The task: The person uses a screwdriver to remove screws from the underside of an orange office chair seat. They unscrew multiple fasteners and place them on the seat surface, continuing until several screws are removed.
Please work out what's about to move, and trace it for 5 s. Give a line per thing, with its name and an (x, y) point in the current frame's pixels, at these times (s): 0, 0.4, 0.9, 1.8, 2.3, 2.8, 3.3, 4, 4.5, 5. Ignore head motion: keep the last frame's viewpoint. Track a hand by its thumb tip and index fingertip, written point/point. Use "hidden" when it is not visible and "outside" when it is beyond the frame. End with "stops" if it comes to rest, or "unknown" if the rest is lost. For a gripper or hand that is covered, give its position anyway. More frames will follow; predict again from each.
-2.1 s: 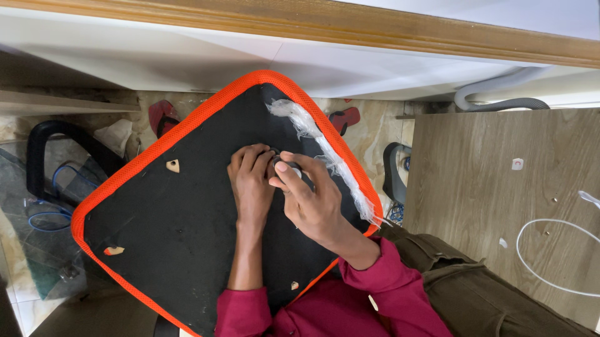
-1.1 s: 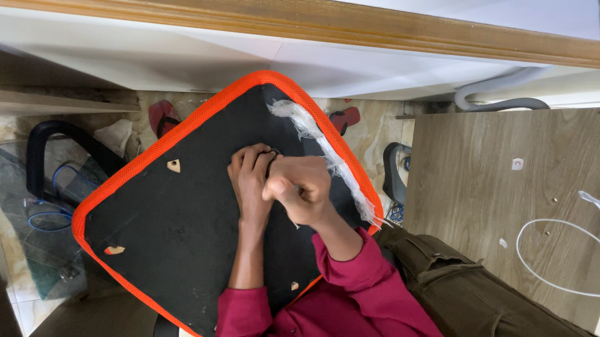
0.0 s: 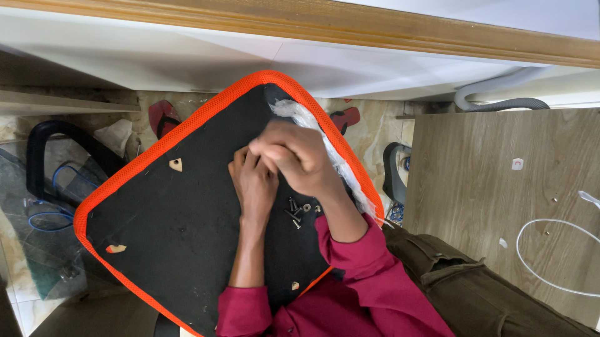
right hand: (272, 152)/(266, 155) (262, 180)/(263, 186) (282, 158)/(274, 156) (288, 171)/(303, 157) (285, 182)/(302, 165) (292, 177)/(304, 168) (284, 180)/(296, 170) (298, 181)/(311, 168) (290, 182)/(310, 167) (304, 175)/(321, 159)

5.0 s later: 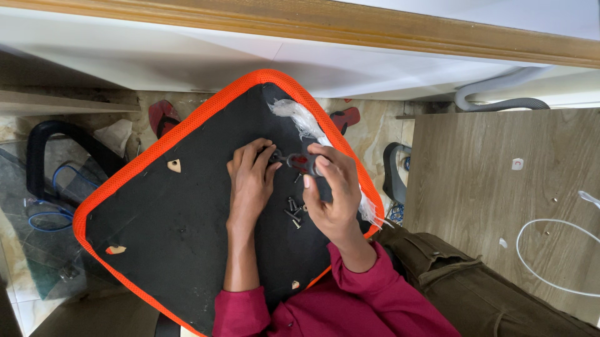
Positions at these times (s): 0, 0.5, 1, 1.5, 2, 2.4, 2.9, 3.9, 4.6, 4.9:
black and red screwdriver: (304, 164) (300, 171) (297, 174) (313, 174) (311, 178) (308, 172) stops
left hand: (278, 166)/(273, 147) (278, 165)/(273, 147) (281, 167)/(279, 148) (290, 167)/(282, 150) (285, 169)/(276, 154) stops
right hand: (303, 176)/(321, 160) (299, 182)/(313, 167) (292, 186)/(304, 175) (320, 183)/(327, 172) (309, 189)/(326, 175) (309, 182)/(324, 171) (297, 188)/(316, 174) (299, 190)/(312, 178) (295, 187)/(313, 175) (295, 184)/(314, 172)

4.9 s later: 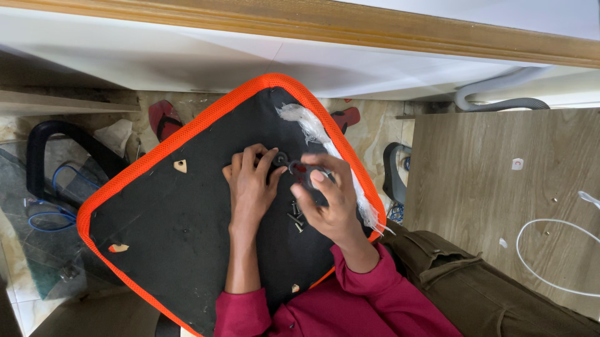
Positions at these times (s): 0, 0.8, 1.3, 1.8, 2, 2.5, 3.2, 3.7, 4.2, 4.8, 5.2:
right hand: (295, 184)/(315, 172) (300, 183)/(316, 171) (294, 188)/(309, 174) (305, 184)/(311, 171) (303, 182)/(316, 170) (296, 185)/(313, 174) (300, 190)/(312, 178) (307, 179)/(320, 165) (307, 183)/(323, 171) stops

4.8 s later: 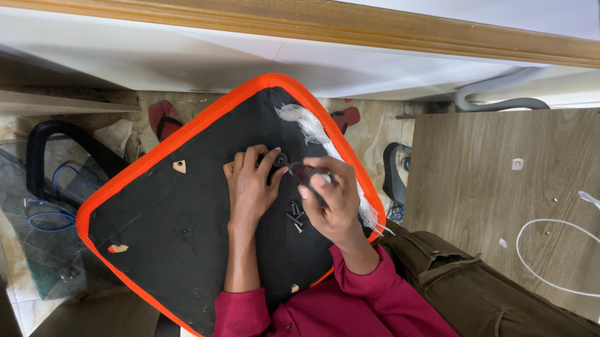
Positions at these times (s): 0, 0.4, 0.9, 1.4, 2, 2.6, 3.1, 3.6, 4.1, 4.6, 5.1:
right hand: (303, 183)/(318, 171) (303, 184)/(321, 172) (307, 183)/(321, 173) (298, 185)/(321, 173) (300, 185)/(322, 175) (300, 187)/(313, 178) (297, 188)/(316, 180) (300, 191)/(315, 181) (305, 187)/(316, 178) (291, 195)/(306, 185) (295, 195)/(308, 181)

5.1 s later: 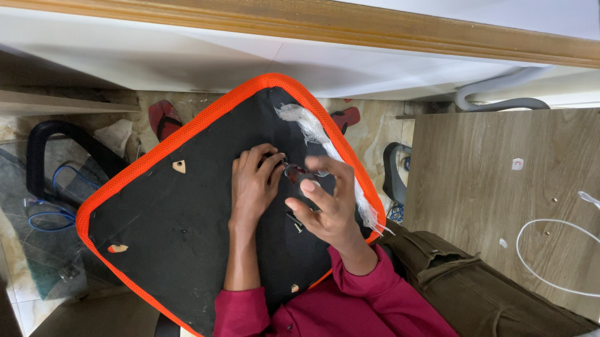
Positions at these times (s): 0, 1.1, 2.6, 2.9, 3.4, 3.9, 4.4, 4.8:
right hand: (294, 195)/(307, 181) (296, 194)/(316, 181) (300, 190)/(316, 179) (304, 190)/(323, 180) (303, 193)/(318, 182) (308, 195)/(318, 187) (304, 191)/(314, 182) (299, 193)/(317, 182)

